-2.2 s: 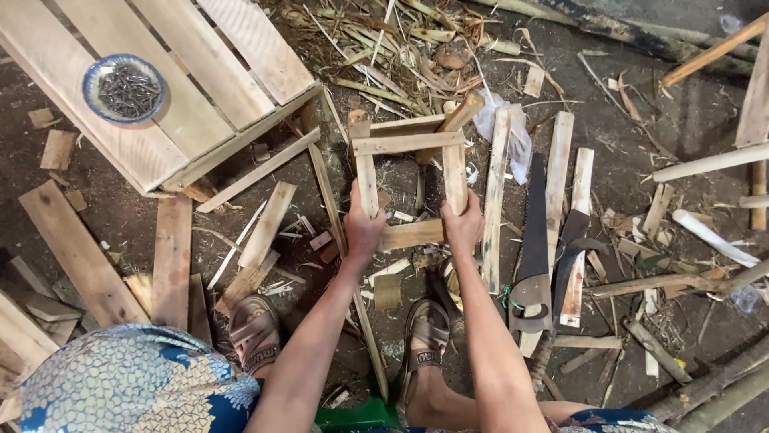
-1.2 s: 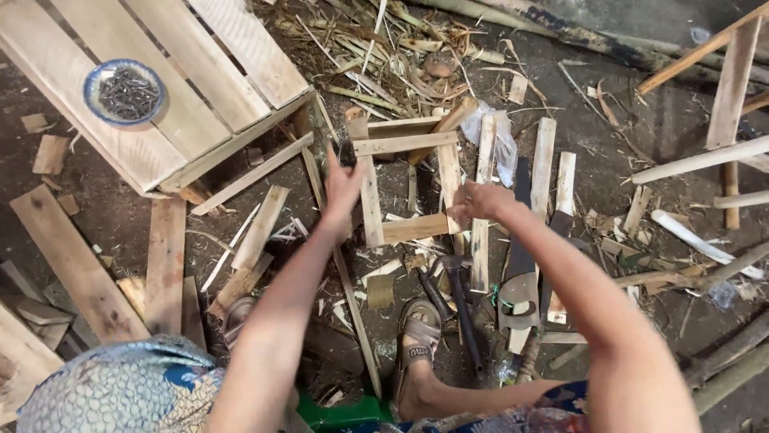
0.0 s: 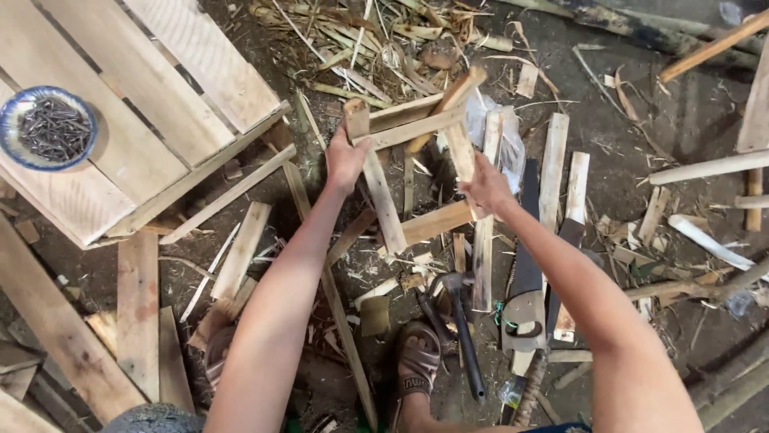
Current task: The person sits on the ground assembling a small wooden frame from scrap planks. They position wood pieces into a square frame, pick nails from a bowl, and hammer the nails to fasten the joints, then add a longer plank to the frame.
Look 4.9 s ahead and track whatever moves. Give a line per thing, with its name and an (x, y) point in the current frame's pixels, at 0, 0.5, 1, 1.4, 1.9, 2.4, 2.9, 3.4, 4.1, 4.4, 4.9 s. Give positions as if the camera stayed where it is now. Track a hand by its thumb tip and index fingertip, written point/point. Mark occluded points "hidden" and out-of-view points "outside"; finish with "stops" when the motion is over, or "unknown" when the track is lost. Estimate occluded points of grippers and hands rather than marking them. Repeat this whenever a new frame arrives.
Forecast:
small wooden frame: (415, 162) (409, 154) (425, 161) (420, 155) (415, 153) (414, 147) (413, 147) (413, 146) (407, 154) (416, 169) (416, 169)
left hand: (372, 139)/(348, 119) (369, 130)/(337, 112) (362, 166)/(355, 124) (346, 117)/(355, 117) (367, 148)/(360, 122) (368, 138)/(356, 116) (371, 132)/(355, 112) (363, 146)/(343, 109) (275, 233)/(271, 230) (237, 259)/(240, 258) (259, 284)/(260, 289)
right hand: (455, 184)/(468, 153) (454, 177)/(470, 150) (416, 176)/(430, 153) (364, 198)/(375, 180) (372, 190)/(377, 177) (360, 186)/(371, 173) (362, 185)/(372, 172) (358, 181)/(369, 165) (352, 184)/(374, 152) (387, 188)/(402, 160) (501, 325)/(508, 317)

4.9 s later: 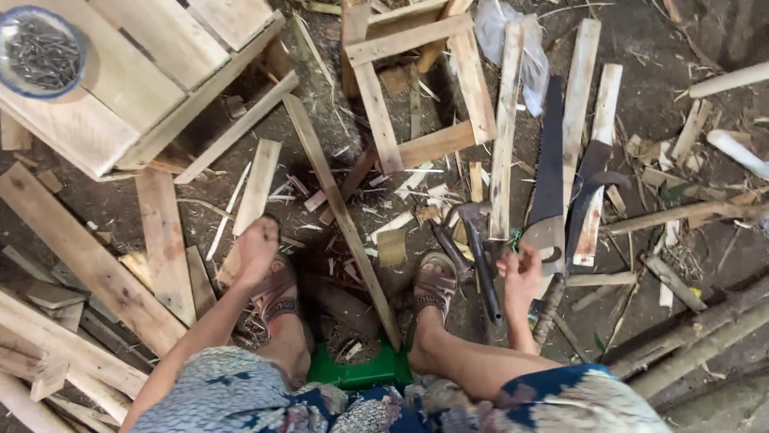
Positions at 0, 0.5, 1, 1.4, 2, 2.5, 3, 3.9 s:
long wide wooden plank: (344, 219) (344, 219) (347, 219) (324, 188) (267, 101) (378, 256) (410, 252) (429, 255)
sandpaper piece: (392, 248) (392, 248) (389, 253) (439, 244) (542, 174) (484, 176) (538, 139) (563, 93)
left hand: (274, 227)/(275, 233) (270, 237)/(273, 237) (357, 235)/(341, 216) (348, 249)/(347, 230) (225, 141)/(240, 109) (258, 242)/(288, 172) (312, 356)/(388, 266) (319, 307)/(419, 248)
right hand: (512, 254)/(519, 246) (390, 254)/(390, 226) (398, 246)/(403, 246) (449, 244)/(454, 240) (604, 180)/(601, 146) (533, 154)/(555, 119) (519, 141)/(555, 117) (569, 74)/(549, 81)

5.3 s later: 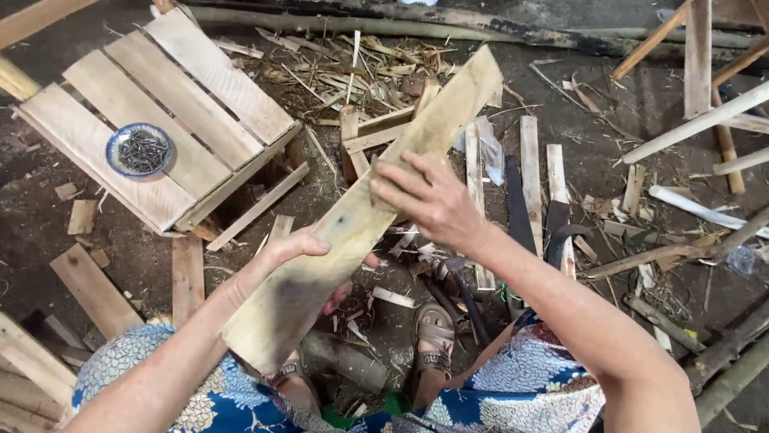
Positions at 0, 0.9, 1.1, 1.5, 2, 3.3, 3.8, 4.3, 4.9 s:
long wide wooden plank: (367, 207) (382, 248) (382, 244) (377, 242) (385, 245) (383, 243) (374, 250) (378, 247) (389, 253)
sandpaper piece: (382, 180) (436, 163) (399, 192) (424, 160) (410, 181) (472, 137) (404, 181) (428, 149) (514, 105)
left hand: (324, 248)/(361, 228) (351, 283)/(380, 242) (353, 281)/(379, 236) (347, 283)/(373, 237) (346, 284)/(378, 244) (334, 289)/(380, 255) (334, 294)/(382, 262) (333, 294)/(378, 259) (337, 312)/(385, 275)
right hand: (400, 192)/(370, 183) (433, 166)/(417, 145) (411, 188)/(392, 171) (427, 169)/(410, 151) (417, 186)/(395, 170) (472, 145)/(463, 116) (404, 178)/(391, 175) (416, 150)/(414, 159) (507, 121)/(494, 95)

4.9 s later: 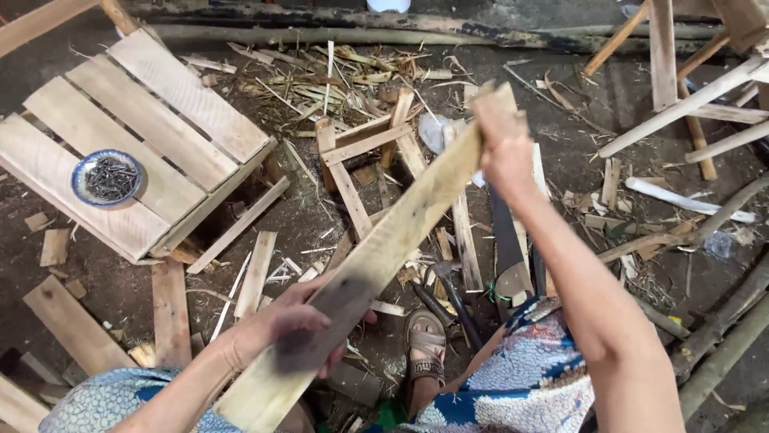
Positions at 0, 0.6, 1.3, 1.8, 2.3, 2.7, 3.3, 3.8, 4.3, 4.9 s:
long wide wooden plank: (370, 262) (384, 244) (373, 237) (381, 193) (410, 195) (462, 179) (442, 150) (331, 185) (309, 199) (248, 219)
sandpaper piece: (490, 106) (512, 93) (469, 78) (515, 130) (500, 128) (482, 87) (382, 129) (399, 265) (387, 282) (387, 282)
claw hammer: (461, 307) (461, 307) (461, 307) (461, 307) (461, 307) (461, 307) (461, 307) (461, 307) (461, 307) (452, 284)
left hand: (318, 327)/(367, 285) (326, 318)/(375, 265) (318, 305)/(363, 255) (308, 320)/(354, 246) (319, 334)/(359, 262) (327, 298)/(364, 263) (346, 248)/(338, 160) (286, 234)/(269, 224) (277, 230)/(263, 225) (242, 206)/(244, 199)
right hand: (484, 122)/(469, 97) (506, 106)/(499, 87) (463, 98)/(454, 80) (533, 130)/(529, 107) (513, 97)/(505, 104) (507, 123)/(497, 105) (419, 167)/(419, 142) (407, 263)/(408, 258) (439, 268)/(451, 264) (445, 254)/(437, 255)

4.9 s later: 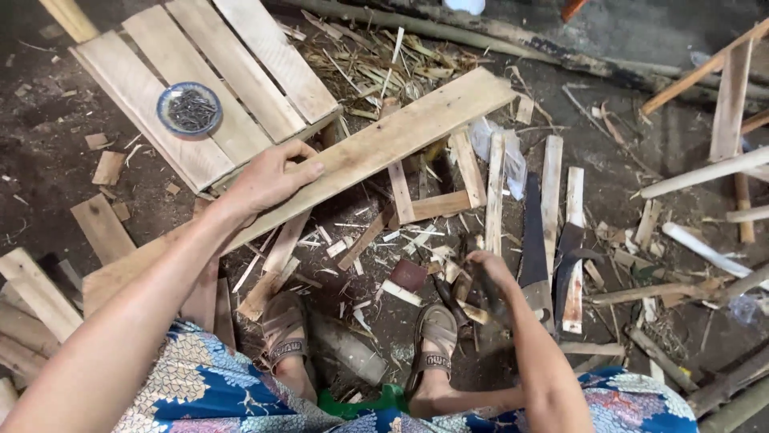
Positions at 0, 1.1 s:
long wide wooden plank: (318, 178) (254, 211)
claw hammer: (483, 286) (589, 318)
left hand: (318, 164)/(317, 159) (336, 209)/(331, 149)
right hand: (476, 257)/(466, 256) (527, 225)/(523, 227)

